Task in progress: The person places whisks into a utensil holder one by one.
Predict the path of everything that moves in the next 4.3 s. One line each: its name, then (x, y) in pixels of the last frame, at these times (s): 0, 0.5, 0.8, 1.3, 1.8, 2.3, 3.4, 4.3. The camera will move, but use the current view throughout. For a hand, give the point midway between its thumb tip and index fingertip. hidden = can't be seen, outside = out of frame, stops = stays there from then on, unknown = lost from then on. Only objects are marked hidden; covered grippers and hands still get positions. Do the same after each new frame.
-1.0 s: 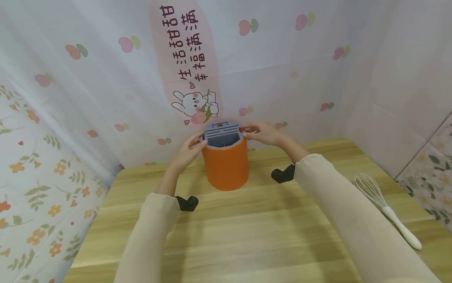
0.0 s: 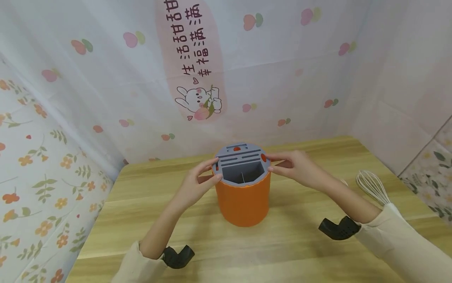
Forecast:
orange utensil holder with gray top: (242, 186) (251, 199) stops
white whisk: hidden (355, 214) (355, 214) (355, 214) (355, 214) (355, 214) (333, 191) (251, 155)
left hand: (222, 168) (229, 181) stops
right hand: (269, 164) (288, 174) (318, 169) (354, 190) (365, 214) (364, 223) (343, 201) (269, 168)

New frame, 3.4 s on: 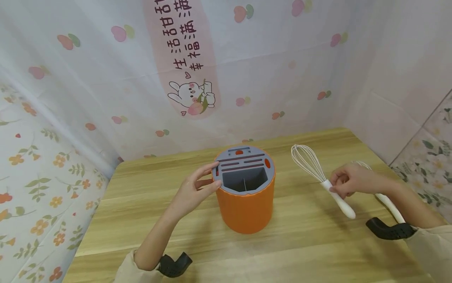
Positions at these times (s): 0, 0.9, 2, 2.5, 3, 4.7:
white whisk: (324, 182) (243, 149) (214, 172) (218, 172) (228, 177) (236, 179)
right hand: (335, 191) (261, 161) (230, 180) (231, 182) (238, 181) (331, 152)

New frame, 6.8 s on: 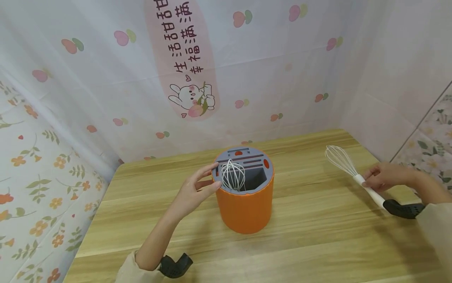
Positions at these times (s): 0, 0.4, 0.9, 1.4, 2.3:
white whisk: (357, 178) (336, 168) (303, 161) (262, 147) (244, 162)
right hand: (368, 186) (346, 175) (315, 172) (273, 161) (252, 171)

